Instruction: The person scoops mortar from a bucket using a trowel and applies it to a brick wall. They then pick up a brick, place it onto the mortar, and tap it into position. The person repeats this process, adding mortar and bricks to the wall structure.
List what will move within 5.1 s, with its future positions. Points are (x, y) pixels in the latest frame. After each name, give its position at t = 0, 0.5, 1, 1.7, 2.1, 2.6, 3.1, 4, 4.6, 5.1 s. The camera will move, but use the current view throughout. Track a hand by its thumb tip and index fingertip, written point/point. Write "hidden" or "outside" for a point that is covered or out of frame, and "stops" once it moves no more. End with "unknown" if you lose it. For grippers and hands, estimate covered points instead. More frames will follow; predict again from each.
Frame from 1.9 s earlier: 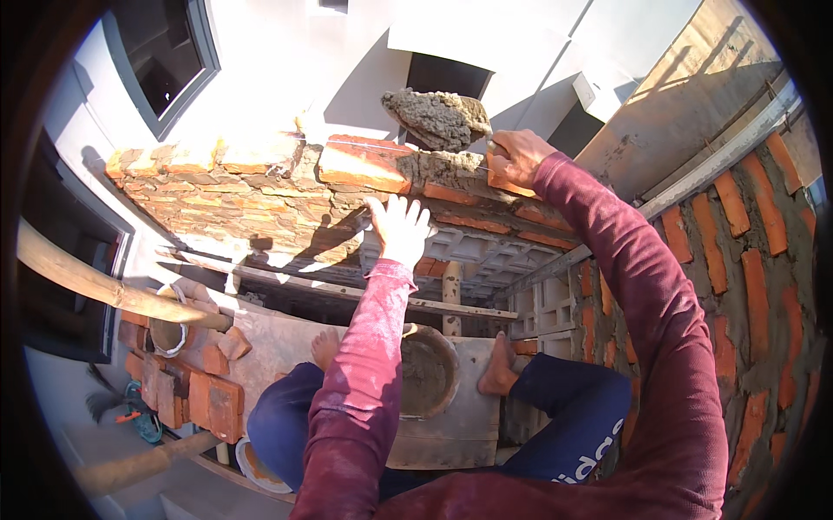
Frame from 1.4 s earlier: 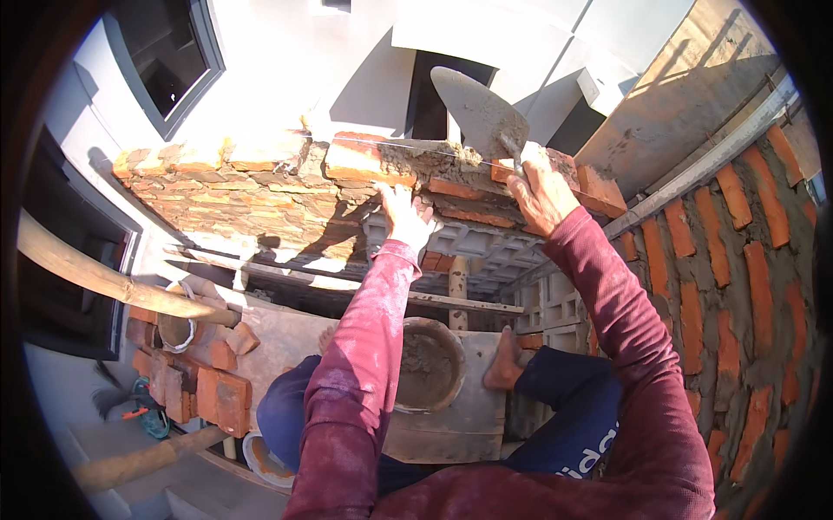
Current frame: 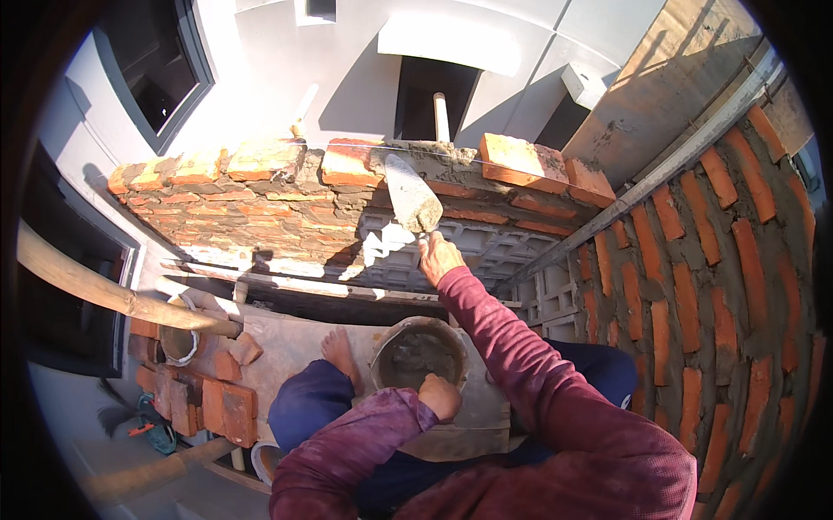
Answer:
pointed steel trowel with wooden handle: (418, 208) (490, 253) (436, 361) (456, 372) (443, 382) (449, 344) (418, 118) (429, 205) (383, 180) (466, 196)
white mortar bucket: (419, 360) (419, 360) (418, 369) (449, 359) (446, 362) (414, 368) stops
left hand: (445, 416)/(446, 406) (441, 402)/(428, 391) (368, 359)/(340, 337) (414, 357)/(413, 357) (411, 364)/(410, 358) (367, 357)/(346, 336) (443, 386)/(440, 367) (439, 385)/(429, 373) (440, 390)/(433, 376) (432, 399)/(423, 383)
right hand: (421, 244)/(432, 246) (495, 286)/(504, 289) (459, 369)/(460, 359) (466, 396)/(469, 389) (458, 401)/(461, 399) (488, 356)/(497, 358) (448, 153)/(457, 143) (447, 233)/(444, 247) (389, 203)/(398, 214) (485, 207)/(482, 228)

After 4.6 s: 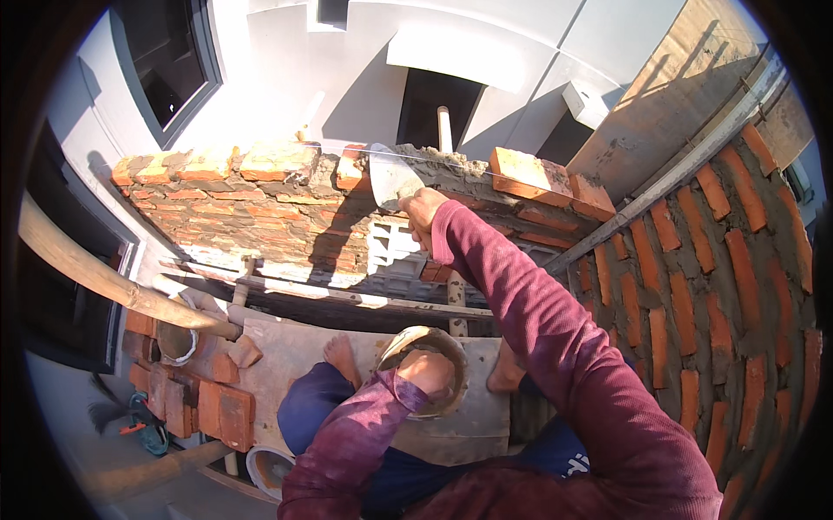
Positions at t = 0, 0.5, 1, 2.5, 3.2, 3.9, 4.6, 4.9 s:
pointed steel trowel with wooden handle: (396, 186) (477, 205) (423, 175) (514, 273) (489, 354) (452, 343) (509, 330) (561, 308)
red clay brick: (226, 413) (226, 413) (226, 413) (226, 413) (220, 408) (225, 412) (440, 357) (475, 331)
left hand: (445, 394)/(438, 380) (437, 403)/(429, 386) (436, 398)/(439, 391) (383, 366)/(377, 345) (254, 431)/(217, 416) (242, 416)/(216, 403) (411, 372)/(423, 331) (460, 351)/(440, 319)
right hand: (400, 209)/(408, 220) (494, 216)/(491, 237) (441, 175)/(433, 193) (513, 306)/(513, 310) (506, 386)/(512, 379) (470, 395)/(478, 382) (507, 383)/(501, 371) (523, 377)/(533, 357)

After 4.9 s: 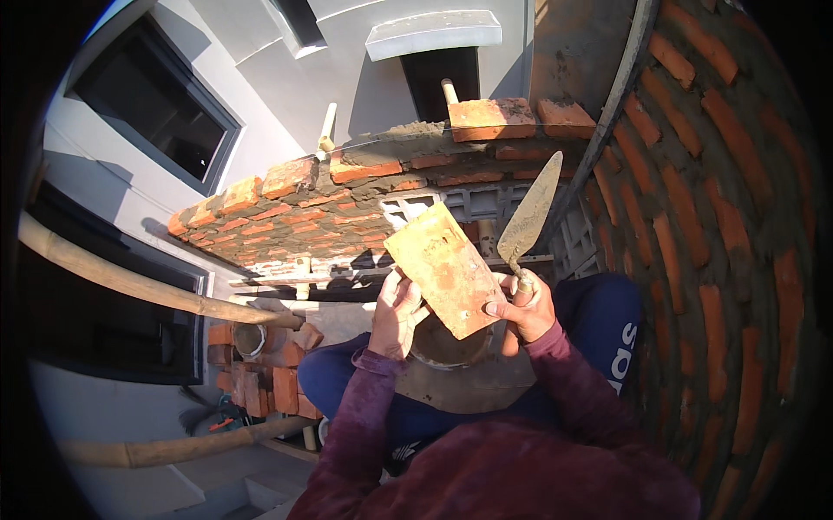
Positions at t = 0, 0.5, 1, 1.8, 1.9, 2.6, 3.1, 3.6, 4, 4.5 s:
pointed steel trowel with wooden handle: (522, 231) (489, 237) (509, 239) (504, 245) (500, 246) (495, 186) (407, 100) (408, 102) stops
red clay brick: (446, 269) (402, 250) (385, 107) (401, 126) (400, 127) (398, 131) stops
left hand: (414, 286)/(413, 264) (414, 259)/(387, 223) (371, 136)/(389, 85) (387, 151)/(410, 103) (386, 150)/(410, 103) (367, 156)/(386, 110) (361, 156)/(363, 121) (369, 155)/(365, 127) (366, 152)/(360, 131) (364, 149)/(356, 129)
right hand: (492, 307)/(503, 286) (476, 296)/(478, 292) (502, 278)/(500, 284) (500, 283)/(498, 290) (499, 284)/(497, 291) (505, 243)/(504, 235) (427, 122)/(434, 111) (422, 122)/(432, 117) (425, 116)/(434, 111) (427, 118)/(438, 116)

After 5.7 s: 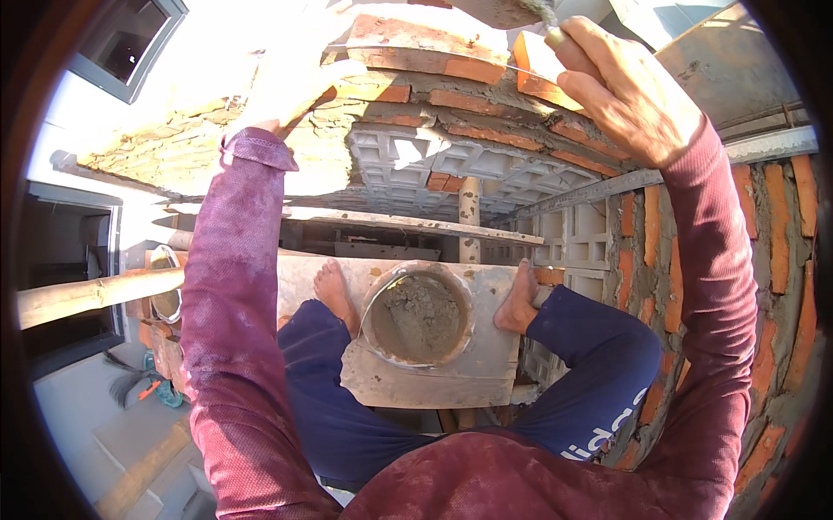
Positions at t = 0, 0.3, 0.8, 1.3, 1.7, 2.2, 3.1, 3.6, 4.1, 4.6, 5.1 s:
pointed steel trowel with wooden handle: (536, 10) (485, 286) (430, 317) (453, 319) (453, 334) (489, 262) (504, 122) (505, 142) (492, 138) (488, 141) (466, 276)
white mortar bucket: (416, 316) (416, 316) (418, 317) (450, 320) (432, 313) (413, 318) stops
left hand: (341, 76)/(348, 37) (335, 253)/(321, 239) (371, 307)/(370, 305) (404, 308)/(406, 308) (375, 307)/(378, 316) (202, 304)/(221, 278) (329, 280)/(342, 252) (353, 284)/(355, 259) (358, 285)/(360, 268) (362, 289)/(370, 273) (219, 265)/(225, 239)
right hand: (574, 90)/(573, 71) (518, 316)/(518, 300) (462, 334)/(462, 326) (467, 343)/(468, 334) (491, 354)/(495, 348) (551, 242)/(541, 257) (540, 168)/(550, 154) (531, 188)/(540, 173) (525, 180)/(545, 179) (513, 183)/(532, 182) (507, 299)/(515, 285)

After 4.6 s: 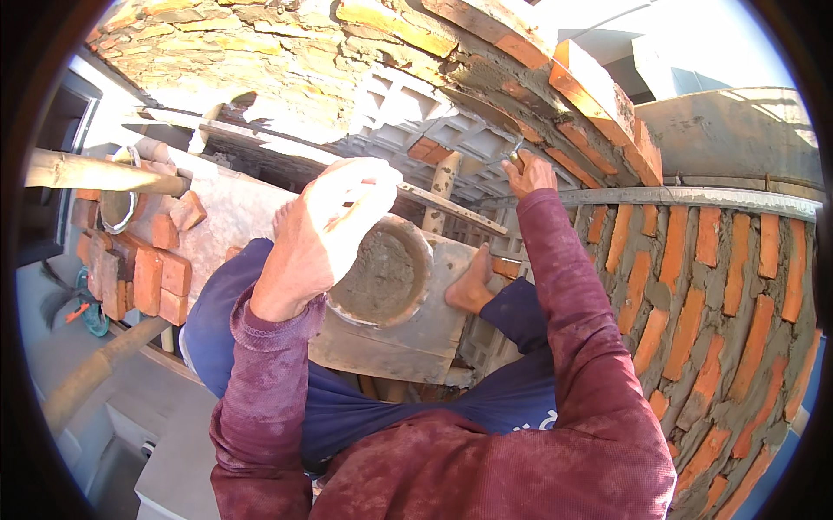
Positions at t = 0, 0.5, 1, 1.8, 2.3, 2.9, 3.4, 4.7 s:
pointed steel trowel with wooden handle: (495, 121) (443, 237) (388, 245) (382, 290) (399, 289) (460, 131) (436, 102) (466, 218)
left hand: (376, 204)/(387, 190) (224, 136)/(237, 113) (217, 160)/(242, 112) (228, 160)/(248, 122) (175, 167)/(195, 141) (176, 170)/(210, 142) (206, 154)/(246, 132) (216, 137)/(259, 115)
right hand: (507, 165)/(523, 169) (480, 267)/(489, 256) (409, 270)/(412, 267) (411, 307)/(416, 298) (456, 308)/(458, 300) (504, 160)/(505, 158) (444, 146)/(458, 135) (493, 267)/(504, 259)

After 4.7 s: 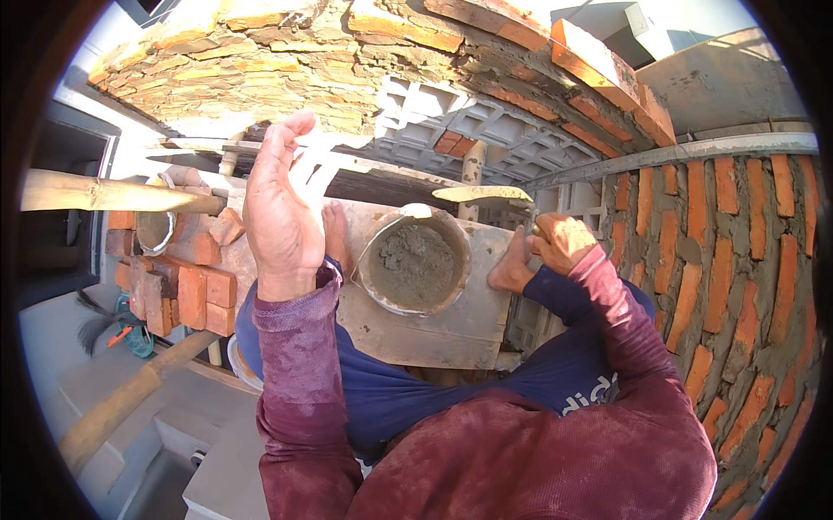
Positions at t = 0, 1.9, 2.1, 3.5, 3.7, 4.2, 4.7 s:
pointed steel trowel with wooden handle: (498, 195) (451, 278) (474, 273) (585, 147) (563, 137) (530, 171) (456, 245)
white mortar bucket: (414, 261) (414, 261) (414, 261) (414, 261) (414, 261) (414, 261) (443, 260)
left hand: (265, 134)/(301, 114) (278, 127)/(302, 109) (270, 140)/(295, 120) (307, 131)/(335, 116) (324, 130)/(351, 119) (356, 231)/(336, 206) (403, 236)/(389, 225)
right hand: (530, 238)/(540, 230) (501, 287)/(501, 281) (531, 277)/(525, 275) (599, 183)/(607, 179) (572, 177)/(580, 172) (564, 224)/(569, 214) (473, 274)/(476, 270)

